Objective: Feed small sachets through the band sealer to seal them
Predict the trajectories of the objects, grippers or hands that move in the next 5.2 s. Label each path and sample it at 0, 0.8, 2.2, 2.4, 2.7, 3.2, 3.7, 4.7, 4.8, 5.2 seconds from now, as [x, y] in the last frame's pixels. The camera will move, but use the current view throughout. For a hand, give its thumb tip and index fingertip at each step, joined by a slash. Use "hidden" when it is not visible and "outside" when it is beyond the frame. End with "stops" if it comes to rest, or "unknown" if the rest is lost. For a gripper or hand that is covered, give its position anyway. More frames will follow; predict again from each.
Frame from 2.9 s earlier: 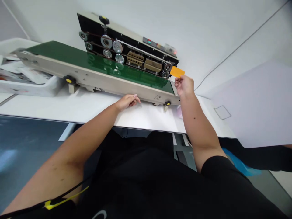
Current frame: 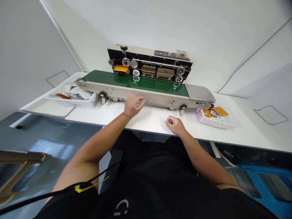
orange sachet: [121, 69] [105, 71] [155, 114] [156, 114] [159, 112] [168, 113] [162, 116] [163, 120] [163, 120] [163, 117]
left hand: [143, 101]/[142, 99] [110, 67]/[101, 68] [143, 131]/[146, 127] [147, 129]/[149, 126] [152, 121]/[154, 119] [162, 121]/[159, 112] [161, 118]/[156, 115] [159, 121]/[158, 118] stops
right hand: [165, 122]/[169, 124] [165, 122]/[169, 124] [166, 123]/[169, 125] [166, 123]/[170, 125] [167, 120]/[166, 118] [169, 117]/[169, 117] [168, 118]/[167, 118] [168, 121]/[164, 117] [169, 121]/[164, 117] [166, 122]/[164, 120]

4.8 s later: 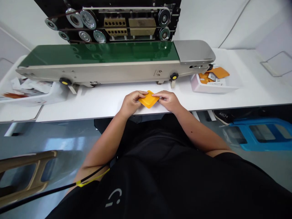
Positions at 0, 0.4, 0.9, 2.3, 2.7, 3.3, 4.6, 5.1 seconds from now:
orange sachet: [149, 100] [148, 97] [137, 92] [22, 87] stops
orange sachet: [220, 72] [220, 72] [220, 72] [220, 72] [214, 70] [198, 73] [149, 90] [148, 90]
left hand: [145, 102]/[145, 99] [146, 101]/[145, 100] [136, 96]/[132, 96] [94, 108]/[88, 101] [124, 105]/[123, 103] [145, 103]/[144, 101] [146, 87]/[143, 90] [149, 90]/[146, 91]
right hand: [157, 99]/[152, 96] [154, 101]/[152, 100] [154, 100]/[154, 102] [233, 66]/[227, 59] [212, 78]/[211, 74] [205, 69]/[203, 70] [148, 89]/[148, 89] [150, 88]/[150, 90]

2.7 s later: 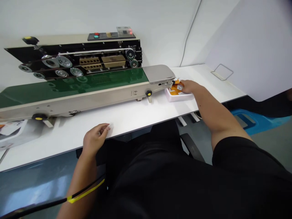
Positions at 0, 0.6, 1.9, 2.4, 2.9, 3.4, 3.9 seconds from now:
orange sachet: [182, 83] [167, 90] [129, 110] [127, 111] [127, 112] [121, 93] [132, 67]
left hand: [108, 128]/[108, 126] [128, 123]/[128, 121] [127, 108]/[125, 110] [131, 109]/[129, 111] [129, 108]/[127, 109] [120, 106]/[126, 102] [121, 105]/[128, 105]
right hand: [182, 90]/[180, 87] [169, 88]/[170, 88] [130, 109]/[131, 108] [131, 108]/[132, 110] [131, 107]/[133, 110] [134, 91]/[138, 92] [146, 67]/[150, 64]

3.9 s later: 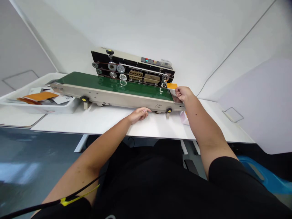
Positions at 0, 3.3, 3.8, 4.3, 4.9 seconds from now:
orange sachet: [172, 86] [122, 80] [122, 80] hidden hidden
bunch of orange and white sachets: hidden [193, 117] [192, 116] [197, 111] [202, 106]
right hand: [174, 89]/[178, 88] [188, 112]/[187, 108] [187, 114]/[187, 106] unknown

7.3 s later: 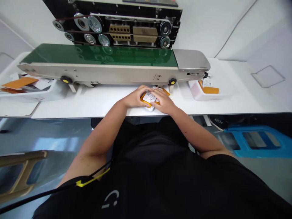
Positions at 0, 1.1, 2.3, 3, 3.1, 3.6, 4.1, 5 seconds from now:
bunch of orange and white sachets: [151, 99] [149, 100] [135, 104] stops
orange sachet: hidden [136, 83] [124, 90] [124, 89] [126, 91] [125, 88] [124, 93] [125, 96]
left hand: [149, 108]/[152, 92] [131, 80]/[130, 81] [140, 88]/[138, 88] [137, 86]/[134, 89] [139, 87]/[135, 90] [138, 86]/[136, 88] [140, 90]/[139, 89] [141, 89]/[138, 91]
right hand: [150, 103]/[148, 92] [149, 104]/[149, 91] [145, 87]/[147, 89] [140, 85]/[147, 88] [140, 87]/[145, 89] [144, 81]/[146, 84] [145, 89]/[148, 92] [144, 86]/[144, 87]

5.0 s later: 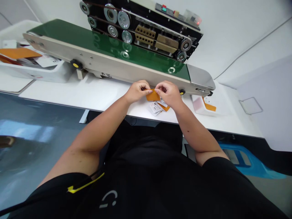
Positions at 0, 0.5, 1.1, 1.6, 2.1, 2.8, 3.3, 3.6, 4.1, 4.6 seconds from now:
orange sachet: [153, 96] [188, 51] [189, 47] [175, 31] stops
white printed sachet: hidden [152, 92] [152, 92] [152, 93] [151, 92] [156, 96] [158, 94] [157, 96] [159, 98] [160, 93]
left hand: [154, 92]/[149, 92] [151, 85]/[150, 86] [152, 87]/[150, 89] [151, 96]/[153, 94] [147, 94]/[150, 91] [155, 95]/[149, 95] [154, 92]/[149, 93] [155, 91]/[153, 89] [155, 93]/[153, 93] [155, 92]/[152, 94]
right hand: [157, 89]/[156, 91] [188, 60]/[185, 66] [187, 58]/[192, 56] [188, 66]/[191, 59] [153, 104]/[151, 101] [160, 98]/[161, 93] [163, 97]/[162, 96] [161, 99]/[160, 98] [165, 96]/[165, 98] [168, 95]/[164, 96]

